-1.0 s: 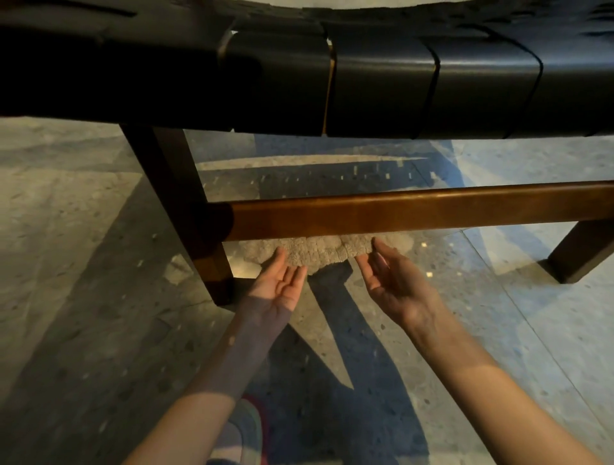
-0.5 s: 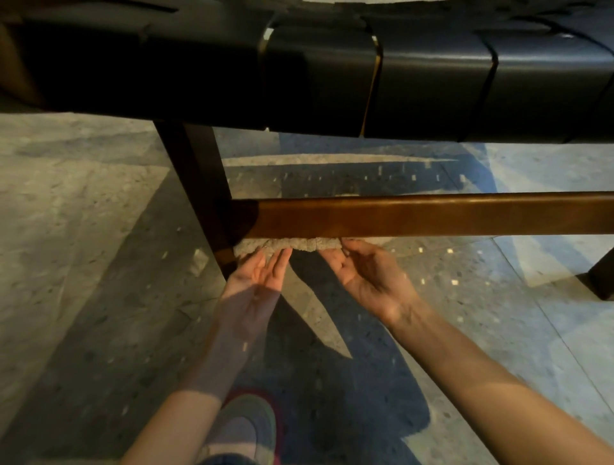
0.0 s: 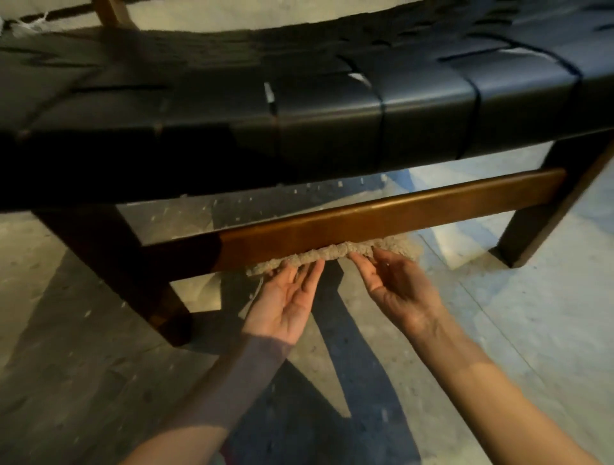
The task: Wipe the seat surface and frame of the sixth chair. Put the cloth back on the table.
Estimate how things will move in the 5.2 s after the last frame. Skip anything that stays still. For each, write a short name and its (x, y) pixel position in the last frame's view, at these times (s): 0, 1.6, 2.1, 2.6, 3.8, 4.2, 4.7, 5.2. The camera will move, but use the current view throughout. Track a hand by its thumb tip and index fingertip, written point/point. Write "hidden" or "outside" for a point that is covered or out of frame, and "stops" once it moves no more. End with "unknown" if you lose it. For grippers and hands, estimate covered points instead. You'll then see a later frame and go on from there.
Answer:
gray textured cloth: (331, 253) (265, 269) (404, 240) (496, 222) hidden hidden hidden hidden
left hand: (293, 261)/(304, 245) (217, 279)/(218, 265) (342, 253)/(349, 245) (426, 236)/(435, 229) unknown
right hand: (365, 250)/(351, 241) (289, 266)/(276, 252) (424, 234)/(420, 217) (505, 221)/(494, 212) unknown

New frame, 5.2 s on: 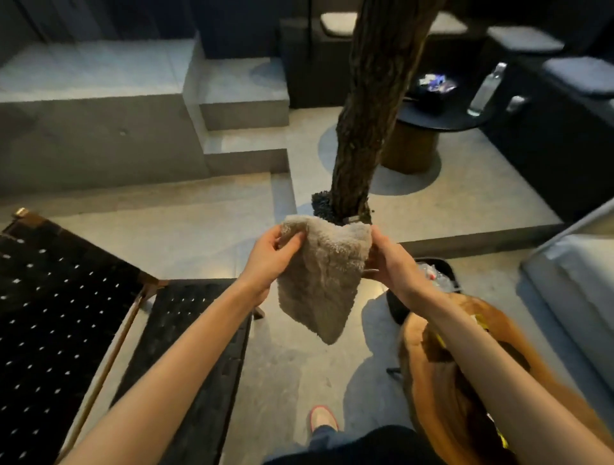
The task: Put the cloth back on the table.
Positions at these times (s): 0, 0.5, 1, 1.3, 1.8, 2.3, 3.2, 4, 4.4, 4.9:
gray textured cloth: (324, 273) (394, 354) outside outside outside outside outside outside outside outside
left hand: (302, 233)/(306, 225) (376, 306)/(385, 309) outside outside outside outside outside outside outside outside
right hand: (364, 226)/(339, 243) (470, 410)/(469, 404) outside outside outside outside outside outside outside outside

